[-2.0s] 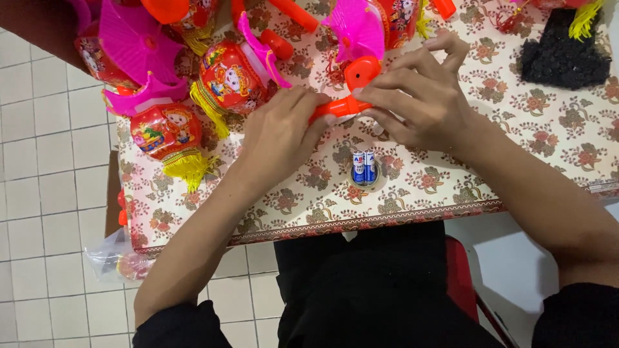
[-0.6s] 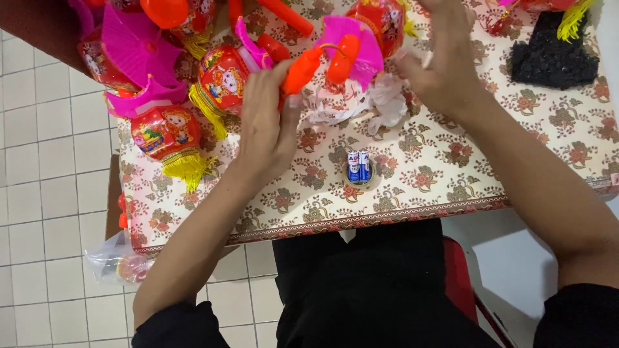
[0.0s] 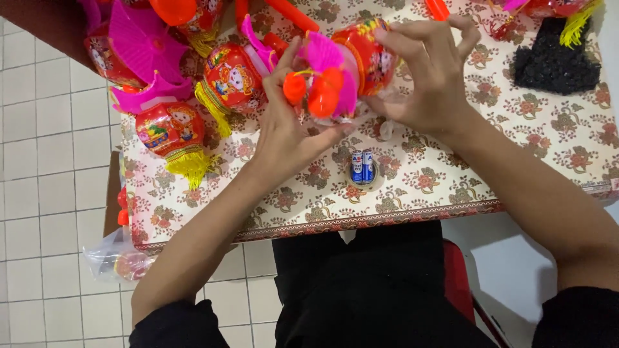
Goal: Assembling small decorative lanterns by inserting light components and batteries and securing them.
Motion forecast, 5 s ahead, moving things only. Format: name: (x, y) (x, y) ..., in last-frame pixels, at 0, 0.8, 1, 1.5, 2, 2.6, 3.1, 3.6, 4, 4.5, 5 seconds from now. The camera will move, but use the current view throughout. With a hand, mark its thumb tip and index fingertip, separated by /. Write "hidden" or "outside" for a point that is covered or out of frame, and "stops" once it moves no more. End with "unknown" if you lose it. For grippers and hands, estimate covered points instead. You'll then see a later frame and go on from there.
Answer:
red lantern with pink roof and yellow tassel: (354, 64) (294, 53) (327, 72) (353, 101) (356, 108) (363, 99) (348, 107) (347, 100) (333, 88) (332, 84) (332, 80)
crumpled white tissue: (379, 118) (357, 108) (423, 67) (390, 101) (382, 118) (422, 109) (359, 91) (364, 72) (357, 80) (347, 77) (367, 65)
left hand: (357, 129)/(298, 57) (302, 118)/(219, 83) (332, 126)/(267, 52) (367, 157)/(328, 83) (375, 156)/(336, 88) (374, 151)/(326, 81) (371, 149)/(329, 83) (359, 137)/(317, 71) (353, 119)/(301, 67) (351, 118)/(299, 71) (350, 115)/(295, 66)
right hand: (351, 96)/(380, 37) (367, 104)/(365, 91) (408, 46)/(405, 54) (371, 91)/(374, 85) (364, 97)/(351, 86) (453, 100)/(432, 91) (368, 97)/(347, 63) (373, 83)/(358, 49) (371, 83)/(352, 58) (356, 89)/(354, 89) (366, 75)/(368, 72)

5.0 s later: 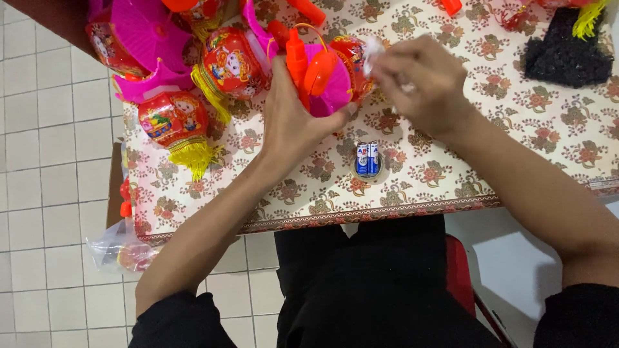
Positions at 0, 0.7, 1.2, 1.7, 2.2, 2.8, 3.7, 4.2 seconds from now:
red lantern with pink roof and yellow tassel: (339, 72) (337, 51) (331, 48) (347, 61) (367, 70) (356, 60) (426, 8) outside
crumpled white tissue: (375, 56) (366, 87) (404, 62) (398, 43) (392, 23) (425, 58) (377, 54) (377, 54)
left hand: (357, 108)/(301, 57) (339, 104)/(312, 75) (321, 89)/(331, 85) (331, 98)/(340, 89) (346, 107)/(334, 70) (336, 95)/(324, 77) (253, 41)/(287, 36) (242, 43)/(294, 43)
right hand: (373, 67)/(376, 63) (364, 94)/(360, 95) (386, 75)/(395, 79) (399, 44)/(399, 55) (428, 23)/(410, 26) (426, 17)/(404, 8) (442, 37)/outside (458, 16)/outside

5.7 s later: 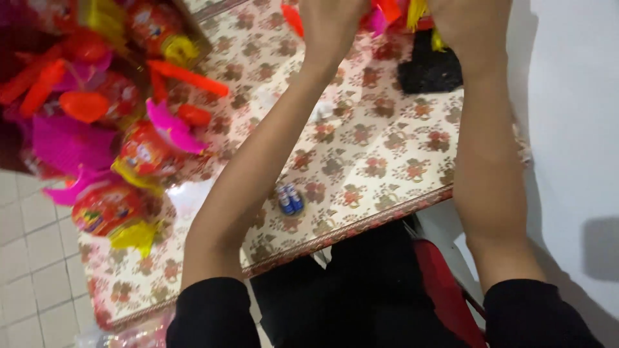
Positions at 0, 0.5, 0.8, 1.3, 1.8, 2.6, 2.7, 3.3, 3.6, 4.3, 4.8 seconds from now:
red lantern with pink roof and yellow tassel: (392, 12) (396, 7) (397, 6) (353, 50) stops
red lantern with pink roof and yellow tassel: (153, 150) (153, 150) (153, 150) (153, 150) (157, 145) (150, 133) (174, 136) (174, 139) (160, 142) stops
orange-red lantern handle tube: hidden hidden hidden hidden hidden (287, 105) (305, 101) (289, 119) (286, 143) (281, 144) (277, 141)

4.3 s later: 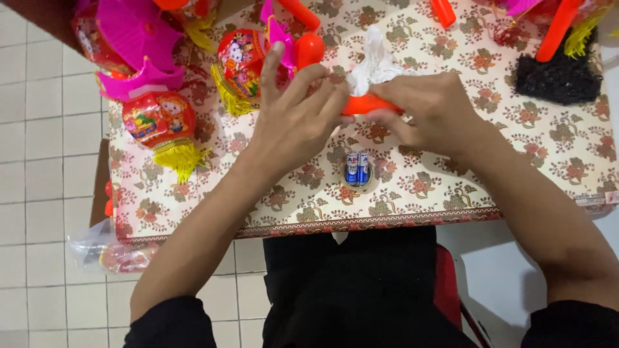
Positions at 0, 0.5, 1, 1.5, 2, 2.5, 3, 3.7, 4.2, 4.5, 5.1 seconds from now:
orange-red lantern handle tube: (375, 104) (373, 100) (370, 100) (375, 100) (371, 100) (374, 101) (374, 102) (399, 77) (361, 124) (320, 93) (344, 93)
blue and white AA battery: (351, 168) (351, 168) (351, 168) (351, 168) (351, 168) (351, 168) (351, 168) (351, 168) (351, 168) (351, 168) (366, 139)
blue and white AA battery: (363, 168) (363, 168) (363, 168) (363, 168) (363, 168) (363, 168) (363, 168) (363, 168) (363, 168) (363, 168) (374, 149)
left hand: (358, 101)/(340, 92) (350, 95)/(348, 81) (360, 98)/(346, 85) (359, 104)/(349, 87) (362, 104)/(346, 86) (352, 97)/(342, 94) (355, 105)/(343, 94) (354, 107)/(337, 89) (364, 114)/(363, 91) (321, 92)/(337, 68) (351, 101)/(349, 76)
right hand: (363, 114)/(371, 99) (363, 118)/(363, 90) (369, 107)/(369, 84) (364, 113)/(368, 86) (372, 106)/(372, 88) (359, 109)/(367, 91) (365, 112)/(372, 94) (382, 83)/(397, 67) (360, 128)/(368, 121) (360, 139)/(367, 116) (371, 139)/(370, 128)

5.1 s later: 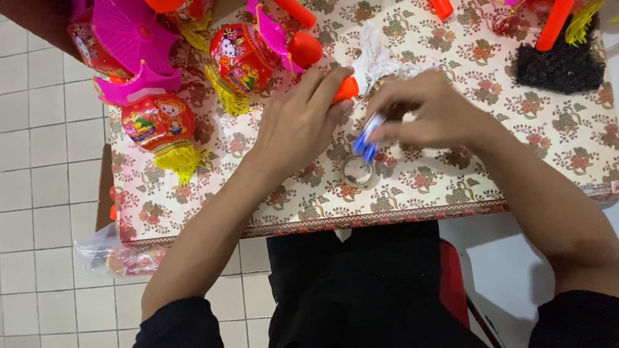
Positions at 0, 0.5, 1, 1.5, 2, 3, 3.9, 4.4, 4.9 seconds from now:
orange-red lantern handle tube: (342, 90) (345, 94) (350, 100) (352, 100) (354, 106) (386, 89) (374, 95) (372, 101) (379, 95)
blue and white AA battery: (366, 135) (385, 81) (383, 88) hidden hidden hidden hidden hidden hidden
blue and white AA battery: (373, 145) (375, 104) (371, 109) (379, 101) (379, 99) (367, 87) hidden hidden hidden
left hand: (349, 98)/(346, 73) (354, 103)/(353, 80) (355, 110)/(360, 82) (355, 111)/(362, 85) (358, 117)/(364, 91) (357, 117)/(343, 98) (354, 108)/(345, 93) (351, 113)/(350, 91) (353, 110)/(351, 88)
right hand: (370, 136)/(369, 125) (387, 88)/(395, 67) (380, 105)/(380, 69) (384, 105)/(391, 75) (379, 113)/(393, 98) (391, 98)/(382, 90) (383, 96)/(373, 86) (376, 82)/(378, 109) (379, 88)/(375, 76)

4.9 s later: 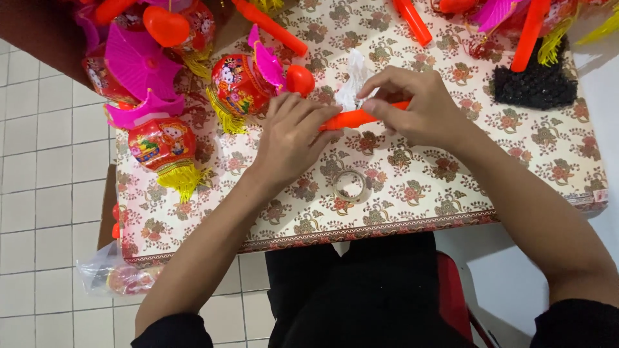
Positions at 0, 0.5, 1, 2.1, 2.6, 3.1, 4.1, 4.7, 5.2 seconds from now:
red lantern with pink roof and yellow tassel: (244, 84) (244, 84) (244, 84) (244, 84) (244, 84) (244, 84) (262, 76) (317, 95) (325, 98)
orange-red lantern handle tube: (366, 116) (369, 109) (365, 105) (349, 124) (350, 128) (358, 127) (387, 94) (390, 61) (386, 61)
left hand: (343, 130)/(340, 110) (343, 128)/(336, 106) (342, 127)/(334, 103) (346, 135)/(342, 114) (340, 131)/(340, 121) (338, 129)/(336, 128) (282, 106)/(236, 47) (327, 141)/(316, 88) (330, 142)/(326, 105)
right hand: (365, 110)/(361, 100) (365, 104)/(365, 89) (369, 98)/(370, 90) (354, 119)/(357, 128) (348, 125)/(353, 129) (348, 142)/(351, 133) (387, 85)/(370, 96) (400, 65)/(376, 76) (398, 66)/(379, 83)

